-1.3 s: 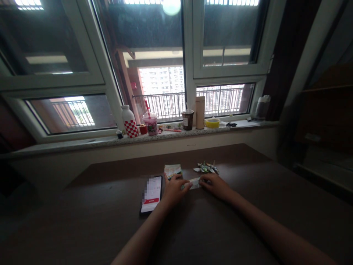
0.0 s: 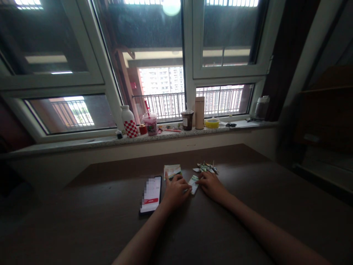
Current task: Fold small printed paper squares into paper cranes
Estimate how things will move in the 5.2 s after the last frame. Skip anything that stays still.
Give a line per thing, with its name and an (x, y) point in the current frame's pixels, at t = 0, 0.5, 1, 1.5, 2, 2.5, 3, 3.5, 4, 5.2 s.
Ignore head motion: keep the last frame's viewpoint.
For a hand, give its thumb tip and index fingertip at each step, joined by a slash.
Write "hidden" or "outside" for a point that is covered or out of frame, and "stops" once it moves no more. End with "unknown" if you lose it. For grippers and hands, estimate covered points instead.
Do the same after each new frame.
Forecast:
left hand: (191, 188)/(193, 190) (192, 192)/(194, 190) (190, 190)/(191, 189) (189, 189)/(190, 187) (189, 189)/(190, 187) (190, 188)/(189, 187) (191, 188)/(191, 184) (191, 188)/(191, 185) (192, 190)/(191, 184) (193, 189)/(193, 182)
right hand: (201, 185)/(195, 184) (198, 186)/(192, 183) (198, 186)/(191, 183) (197, 186)/(191, 184) (197, 186)/(191, 183) (197, 186)/(190, 181) (197, 186)/(191, 181) (197, 186)/(191, 181) (196, 185)/(190, 180) (202, 193)/(196, 181)

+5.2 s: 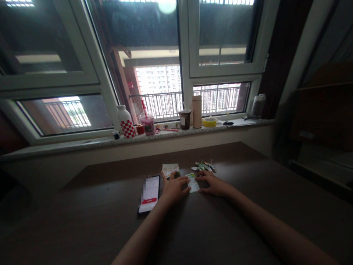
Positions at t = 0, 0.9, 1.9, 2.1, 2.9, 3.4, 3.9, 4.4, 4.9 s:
right hand: (200, 192)/(194, 180) (197, 180)/(193, 179) (198, 177)/(195, 175) (196, 179)/(195, 178) (198, 190)/(194, 178) (200, 194)/(195, 179) (200, 184)/(196, 183) (196, 179)/(193, 177) (197, 180)/(194, 179)

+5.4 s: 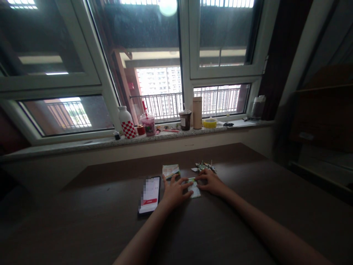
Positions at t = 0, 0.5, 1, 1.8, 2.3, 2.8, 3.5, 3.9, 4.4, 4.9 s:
right hand: (198, 186)/(195, 180) (200, 196)/(195, 180) (199, 193)/(196, 181) (197, 181)/(195, 180) (197, 180)/(195, 177) (197, 185)/(195, 180) (201, 196)/(195, 180) (202, 198)/(195, 180) (199, 187)/(200, 188) (197, 180)/(194, 178)

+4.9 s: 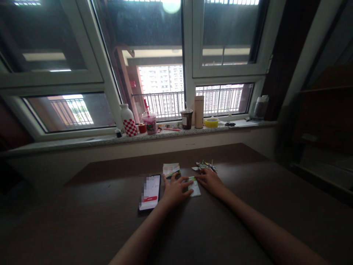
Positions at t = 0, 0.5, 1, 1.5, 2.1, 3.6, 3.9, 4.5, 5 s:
green and white printed paper being folded: (195, 186) (195, 186) (195, 186) (195, 187) (194, 187) (192, 187) (192, 189) (190, 182) (189, 182)
left hand: (193, 191)/(194, 182) (193, 191)/(194, 182) (193, 191)/(194, 182) (193, 191)/(194, 182) (193, 191)/(194, 182) (190, 188)/(190, 183) (190, 188)/(190, 181) (187, 186)/(188, 183) (188, 185)/(188, 185)
right hand: (197, 179)/(194, 177) (196, 180)/(195, 176) (198, 189)/(195, 177) (201, 197)/(196, 178) (199, 184)/(197, 184) (198, 186)/(193, 183) (197, 190)/(193, 186) (196, 188)/(193, 184) (196, 184)/(195, 185)

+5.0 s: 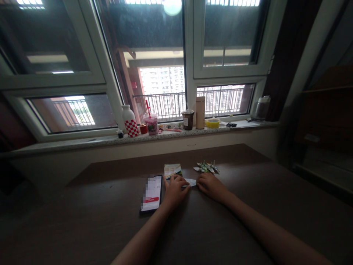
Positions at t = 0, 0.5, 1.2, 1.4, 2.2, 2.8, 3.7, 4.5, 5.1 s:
right hand: (198, 184)/(197, 186) (195, 181)/(195, 181) (196, 186)/(192, 184) (195, 186)/(191, 184) (195, 186)/(191, 185) (195, 186)/(191, 184) (195, 186)/(191, 185) (196, 189)/(191, 189) (196, 190)/(191, 191)

